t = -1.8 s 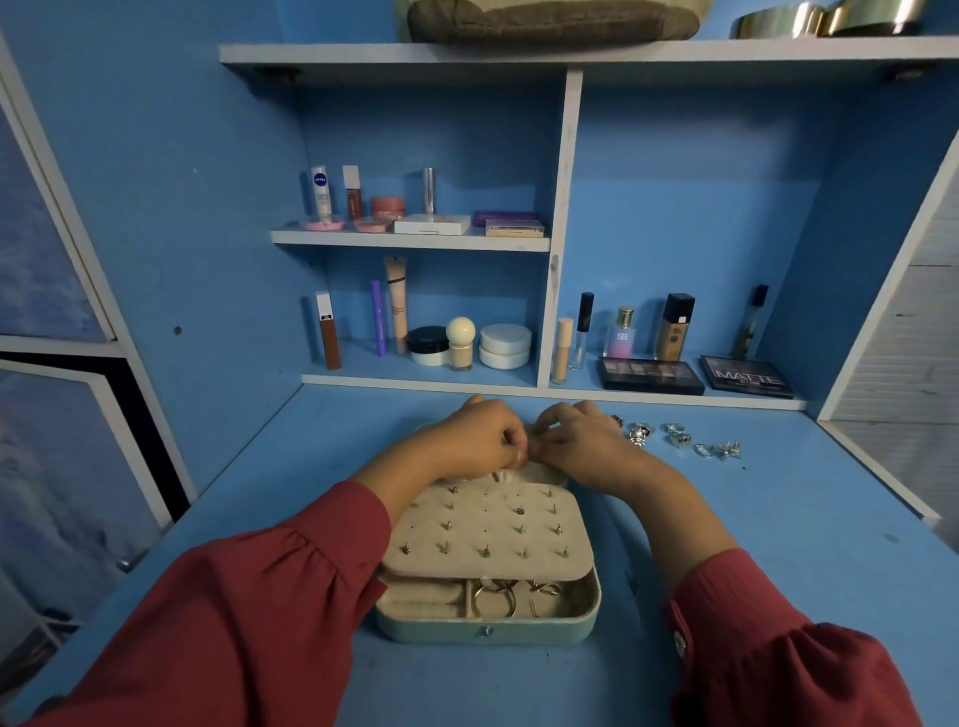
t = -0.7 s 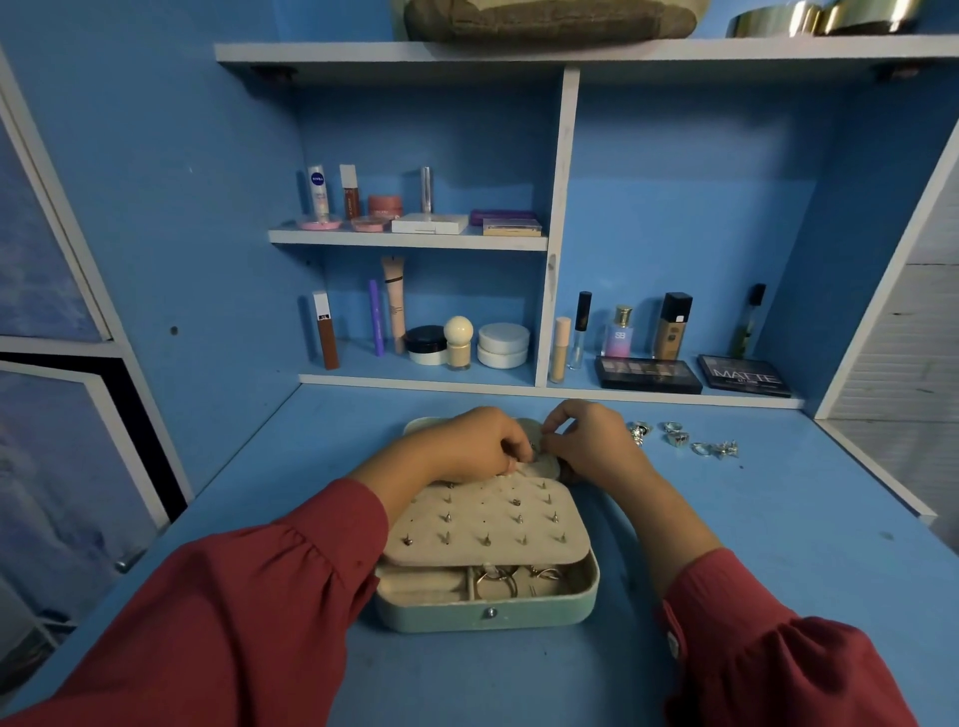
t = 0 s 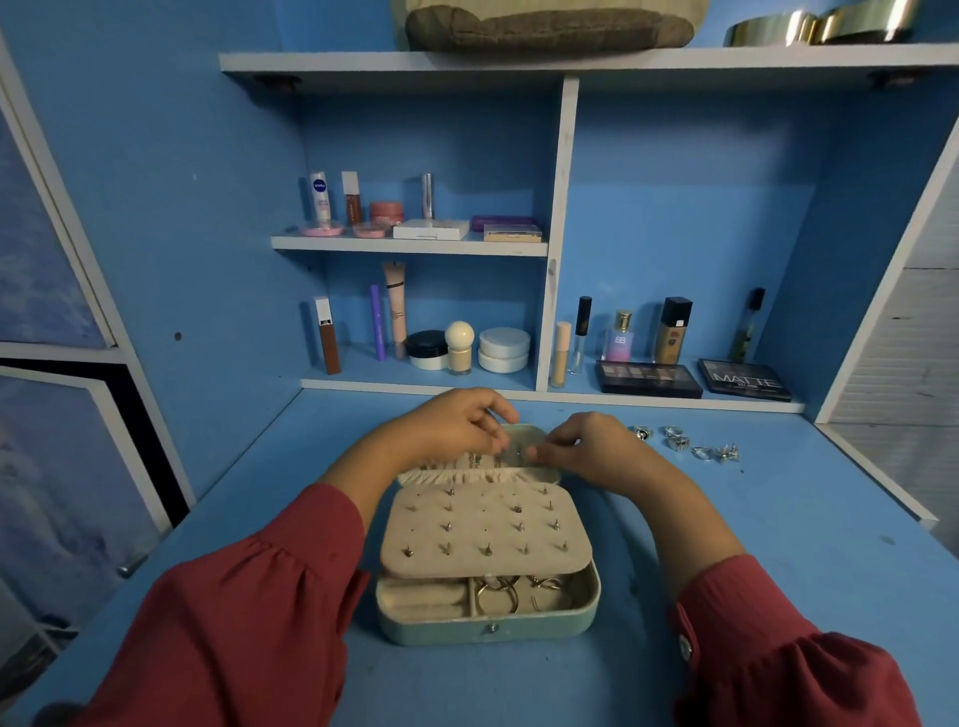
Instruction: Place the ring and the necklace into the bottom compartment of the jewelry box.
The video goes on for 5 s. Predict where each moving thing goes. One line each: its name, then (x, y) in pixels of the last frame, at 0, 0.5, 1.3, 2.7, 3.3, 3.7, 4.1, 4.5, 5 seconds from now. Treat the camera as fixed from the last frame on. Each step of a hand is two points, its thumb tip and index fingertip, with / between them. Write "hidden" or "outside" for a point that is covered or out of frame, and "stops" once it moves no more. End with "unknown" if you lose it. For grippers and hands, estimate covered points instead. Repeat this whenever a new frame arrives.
thin chain necklace: (613, 424) (613, 424) (613, 424) hidden hidden (571, 413) (499, 431) (485, 403) (498, 420)
thin chain necklace: (517, 451) (511, 455) (497, 466) (522, 455) (522, 455) (522, 455) (522, 455) (522, 455) hidden
left hand: (496, 449)/(516, 423) (490, 473)/(494, 463) (484, 461)/(496, 463) (477, 458)/(471, 465) (472, 443)/(476, 447) (477, 430)/(483, 426) (493, 432)/(508, 406) (474, 401)/(482, 401) (475, 412)/(481, 417)
right hand: (528, 449)/(536, 458) (522, 471)/(528, 467) (500, 468)/(496, 467) (542, 425)/(541, 432) (607, 422)/(582, 408) (592, 381)/(582, 369) (513, 383)/(511, 363) (497, 415)/(496, 400) (527, 426)/(521, 436)

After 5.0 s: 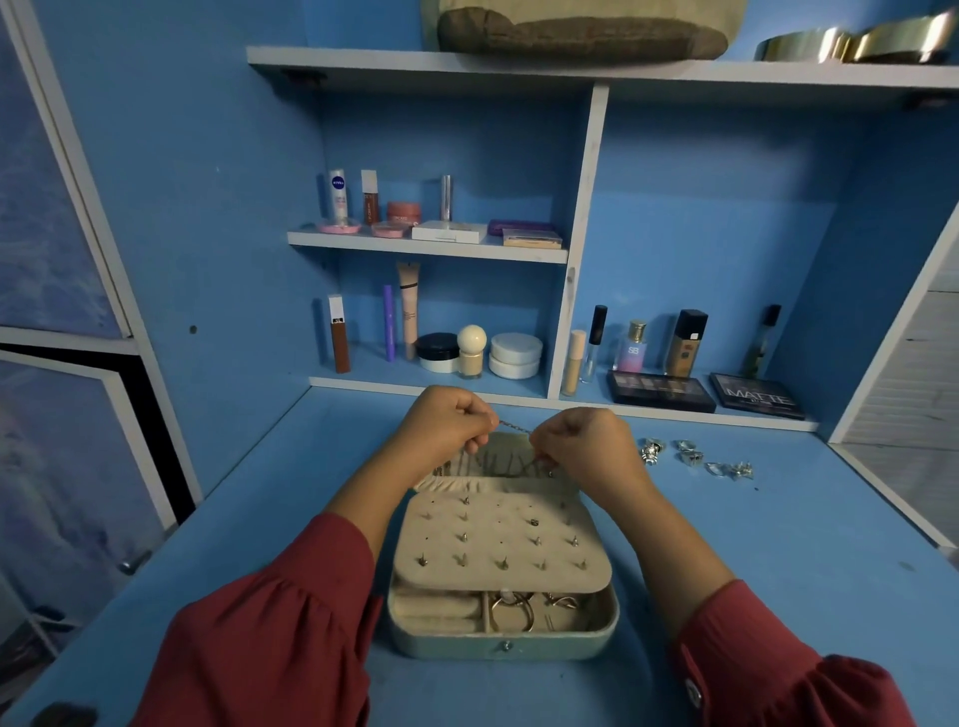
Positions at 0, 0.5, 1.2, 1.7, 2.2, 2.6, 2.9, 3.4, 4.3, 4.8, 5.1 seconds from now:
thin chain necklace: (512, 427) (517, 453) stops
left hand: (489, 419)/(495, 423) (505, 423)/(511, 425) (497, 432)/(506, 443) (495, 424)/(511, 431) (497, 423)/(517, 430) (502, 425)/(519, 434) (502, 429)/(517, 438) (499, 429)/(516, 433) (459, 462)/(471, 447) (494, 428)/(503, 430) (497, 439)/(521, 439)

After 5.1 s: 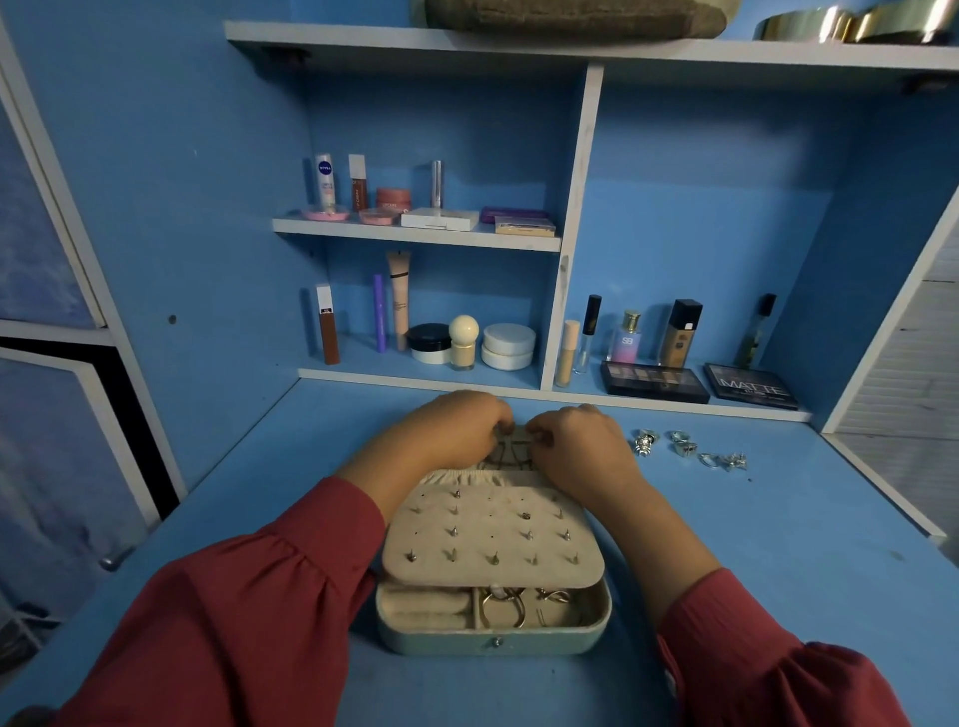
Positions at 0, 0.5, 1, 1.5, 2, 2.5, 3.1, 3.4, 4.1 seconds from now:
thin chain necklace: (511, 453) (512, 448) (506, 456) (510, 453) (510, 451) (510, 450) (489, 457) (488, 457) (481, 456)
left hand: (489, 430)/(513, 430) (503, 430)/(514, 408) (482, 445)/(504, 444) (480, 452)/(511, 441) (489, 461)/(515, 438) (497, 453)/(513, 431) (458, 449)/(487, 445) (470, 442)/(490, 438) (465, 469)/(465, 463)
right hand: (541, 437)/(527, 432) (517, 427)/(532, 391) (523, 452)/(518, 453) (521, 457)/(522, 461) (522, 457)/(518, 459) (520, 455)/(519, 455) (500, 455)/(484, 443) (507, 446)/(488, 446) (490, 454)/(475, 463)

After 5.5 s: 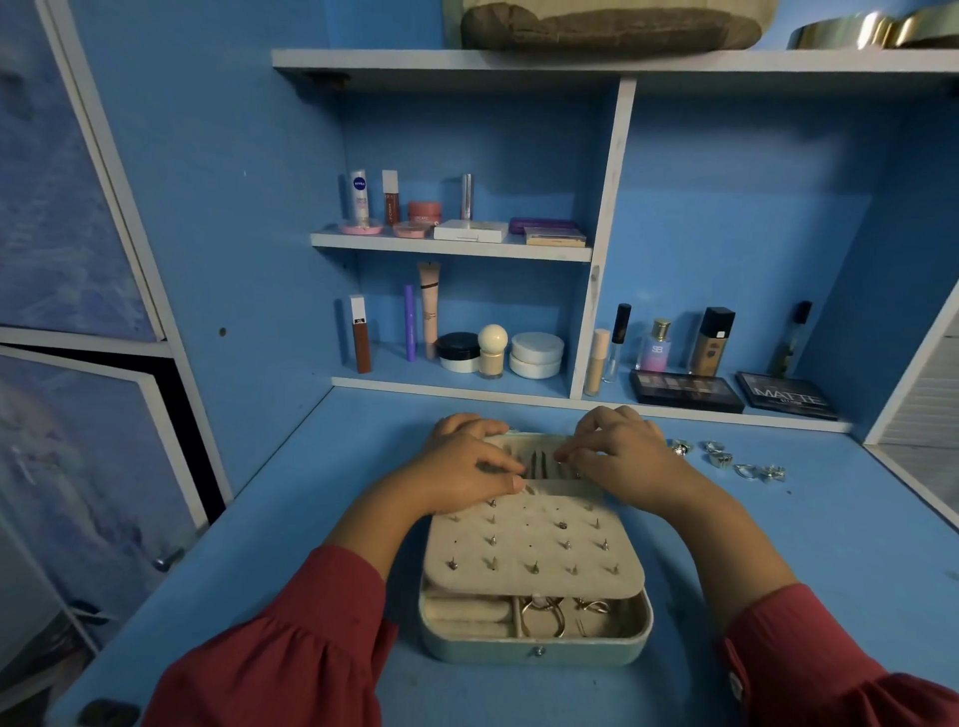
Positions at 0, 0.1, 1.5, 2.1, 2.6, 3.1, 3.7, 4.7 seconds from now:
left hand: (522, 476)/(528, 461) (522, 477)/(529, 466) (559, 481)/(563, 466) (571, 471)/(566, 472) (571, 463)/(564, 472) (528, 462)/(548, 464) (506, 461)/(519, 455) (497, 478)/(494, 480)
right hand: (570, 442)/(548, 452) (584, 431)/(557, 449) (590, 453)/(570, 468) (568, 469)/(566, 464) (572, 465)/(571, 462) (548, 474)/(538, 465) (534, 468)/(517, 455) (523, 477)/(519, 476)

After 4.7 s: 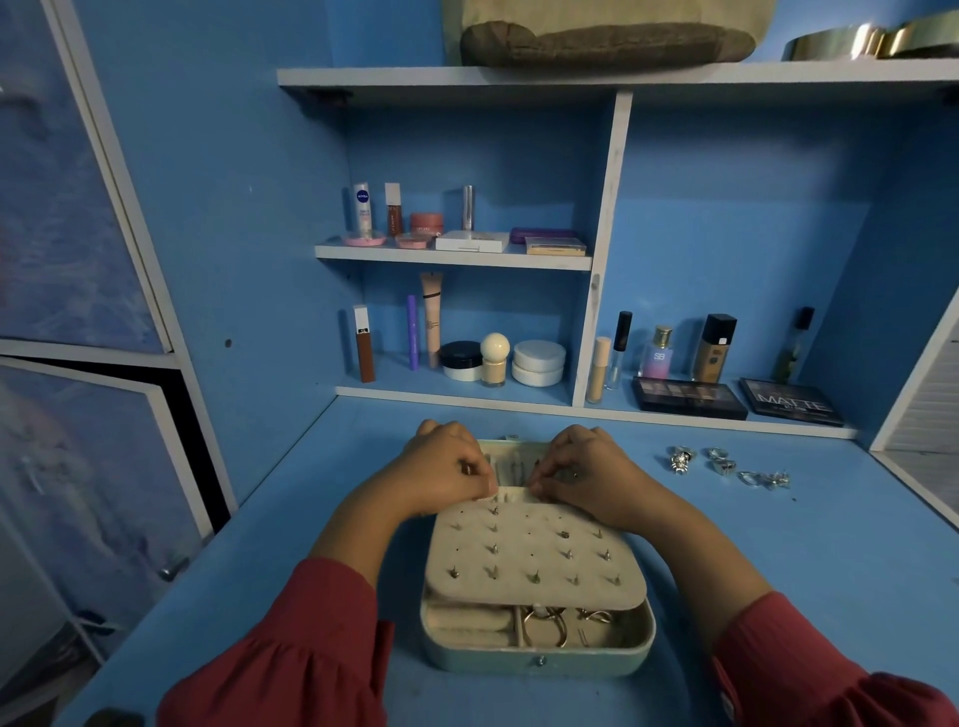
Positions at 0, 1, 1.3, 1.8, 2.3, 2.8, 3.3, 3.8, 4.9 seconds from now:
left hand: (499, 486)/(497, 488) (462, 465)/(477, 463) (476, 473)/(476, 473) (466, 450)/(475, 445) (468, 447)/(476, 449) (461, 466)/(483, 466) (461, 452)/(479, 451) (487, 451)/(491, 452) (508, 448)/(516, 445)
right hand: (525, 485)/(521, 484) (529, 475)/(525, 476) (530, 475)/(525, 476) (530, 476)/(526, 477) (530, 477)/(525, 478) (532, 476)/(525, 479) (531, 479)/(527, 478) (577, 441)/(565, 451) (560, 457)/(541, 459)

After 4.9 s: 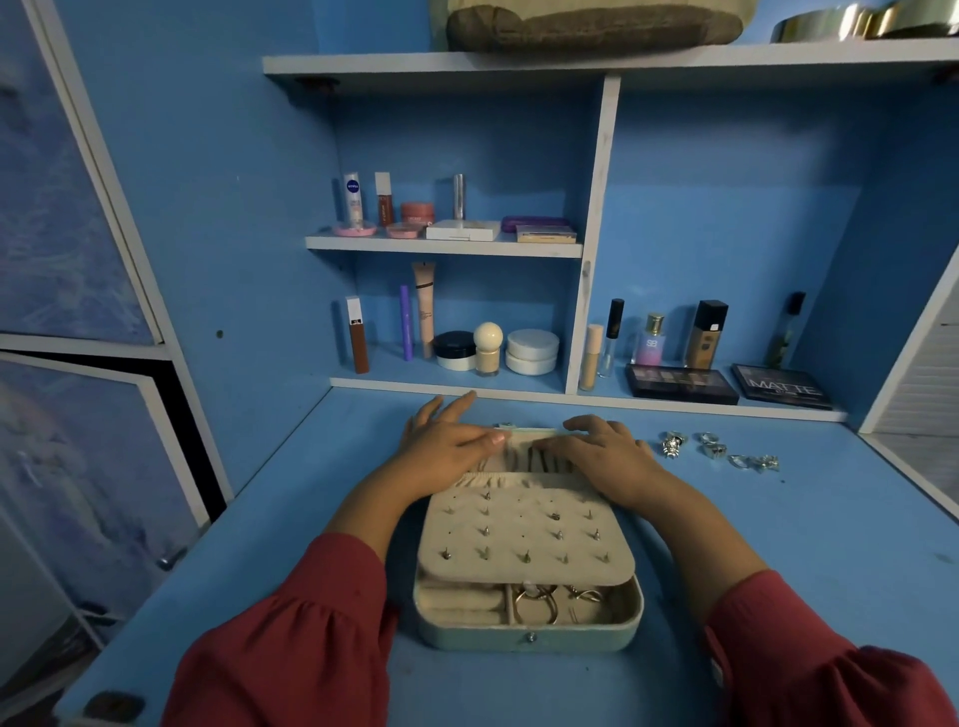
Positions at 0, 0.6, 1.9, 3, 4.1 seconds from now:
mint green jewelry box with earring flap: (526, 543) (525, 539) (522, 522) stops
left hand: (501, 435)/(509, 433) (421, 509)/(452, 488) (445, 462)/(444, 466) (454, 467)/(446, 469) (443, 456)/(438, 453)
right hand: (552, 443)/(534, 446) (610, 519)/(585, 490) (581, 464)/(579, 470) (562, 472)/(569, 480) (579, 475)/(578, 459)

